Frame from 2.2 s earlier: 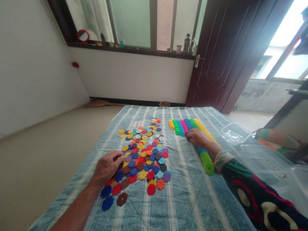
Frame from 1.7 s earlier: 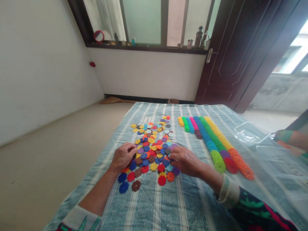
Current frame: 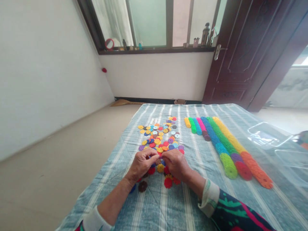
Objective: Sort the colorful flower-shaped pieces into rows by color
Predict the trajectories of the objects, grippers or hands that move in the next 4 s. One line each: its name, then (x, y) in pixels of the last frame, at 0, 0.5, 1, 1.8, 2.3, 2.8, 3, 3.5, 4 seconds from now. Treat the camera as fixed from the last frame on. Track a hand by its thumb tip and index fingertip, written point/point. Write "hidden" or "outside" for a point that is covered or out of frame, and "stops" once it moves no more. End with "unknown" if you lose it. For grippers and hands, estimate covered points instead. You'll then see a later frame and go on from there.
left hand: (158, 155)/(157, 159) (143, 145)/(141, 146) (142, 145)/(140, 145) (141, 145)/(140, 146) (142, 146)/(141, 146) (141, 144)/(140, 144) (141, 143)/(141, 143) (139, 142)/(139, 143) (187, 135)/(187, 137)
right hand: (164, 157)/(162, 160) (166, 151)/(164, 153) unknown

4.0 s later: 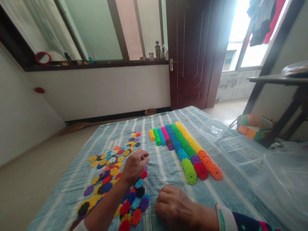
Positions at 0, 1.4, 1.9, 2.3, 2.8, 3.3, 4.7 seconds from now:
purple flower-shaped piece: (171, 148) (170, 146) (170, 146) (170, 146) (169, 146) (131, 162) hidden
left hand: (149, 157)/(150, 159) (172, 149)/(169, 147) (171, 148)/(169, 147) (171, 149)/(170, 147) (169, 148)/(168, 149) (135, 166)/(133, 168) (134, 167)/(133, 165)
right hand: (159, 215)/(165, 218) (152, 214)/(161, 214) (152, 213)/(161, 213) (152, 212)/(161, 213) (153, 214)/(161, 214) (160, 211)/(165, 220) (161, 209)/(165, 220)

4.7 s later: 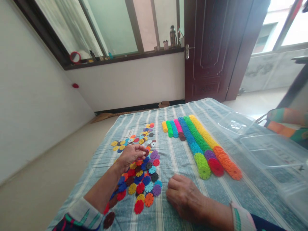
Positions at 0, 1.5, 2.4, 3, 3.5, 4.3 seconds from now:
brown flower-shaped piece: (146, 153) (181, 135) (184, 140) stops
left hand: (147, 153)/(146, 151) (182, 139)/(182, 138) (144, 156)/(144, 159) (138, 164)/(139, 167) (124, 177)/(127, 179) (130, 186)/(133, 185)
right hand: (171, 194)/(174, 204) (166, 198)/(171, 199) (170, 194)/(175, 204) stops

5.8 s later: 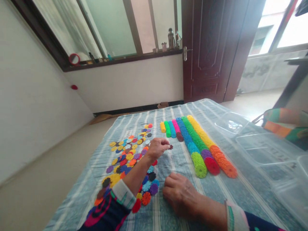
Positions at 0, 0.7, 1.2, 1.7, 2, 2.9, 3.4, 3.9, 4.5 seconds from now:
brown flower-shaped piece: (171, 147) (181, 137) (182, 140) (182, 140) (182, 140) (182, 140) (182, 140) hidden hidden
brown flower-shaped piece: hidden hidden hidden (134, 166) (133, 166) (133, 167) (159, 151) (181, 137) (182, 141)
left hand: (169, 147)/(171, 148) (180, 138)/(182, 138) (155, 147)/(155, 148) (137, 171)/(140, 169) (136, 172)/(136, 172) (136, 175)/(132, 172) (157, 152)/(155, 152) (177, 139)/(179, 139) (176, 139)/(176, 140)

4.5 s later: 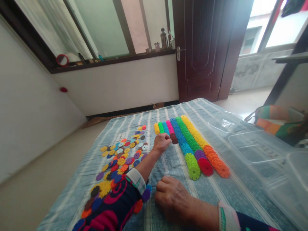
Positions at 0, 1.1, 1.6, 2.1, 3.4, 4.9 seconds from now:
brown flower-shaped piece: hidden (105, 200) (104, 199) (123, 180) (176, 142) (176, 142)
left hand: (170, 141)/(171, 142) (106, 208)/(111, 204) (106, 207)/(107, 204) (123, 184)/(122, 183) (168, 141)/(171, 141) (92, 211)/(84, 213)
right hand: (158, 202)/(161, 205) (160, 201)/(166, 212) (161, 200)/(166, 211) (160, 200)/(164, 210) (159, 200)/(162, 205) (161, 200)/(166, 212)

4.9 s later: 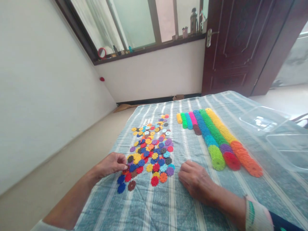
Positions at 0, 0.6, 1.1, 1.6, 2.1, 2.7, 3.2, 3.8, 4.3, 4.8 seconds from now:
brown flower-shaped piece: (131, 185) (131, 185) (131, 185) (131, 185) (131, 185) (133, 186) (182, 147) (198, 130) (198, 133) (198, 133)
brown flower-shaped piece: (126, 170) (189, 137) (198, 130) (198, 132) (198, 132) (198, 132) (198, 132) hidden hidden hidden
left hand: (129, 168)/(124, 168) (188, 138)/(188, 139) (195, 130)/(198, 131) (184, 129)/(187, 131) (134, 172)/(132, 176) (132, 187)/(128, 188) (180, 147)/(180, 149) (195, 131)/(197, 132) (173, 136)/(173, 138) (130, 173)/(126, 179)
right hand: (181, 175)/(185, 185) (181, 175)/(182, 181) (178, 176)/(181, 180) (180, 175)/(181, 180) (182, 175)/(186, 185) (182, 175)/(186, 185) (179, 175)/(182, 182) (179, 176)/(181, 180) (180, 175)/(182, 181) (182, 176)/(186, 186)

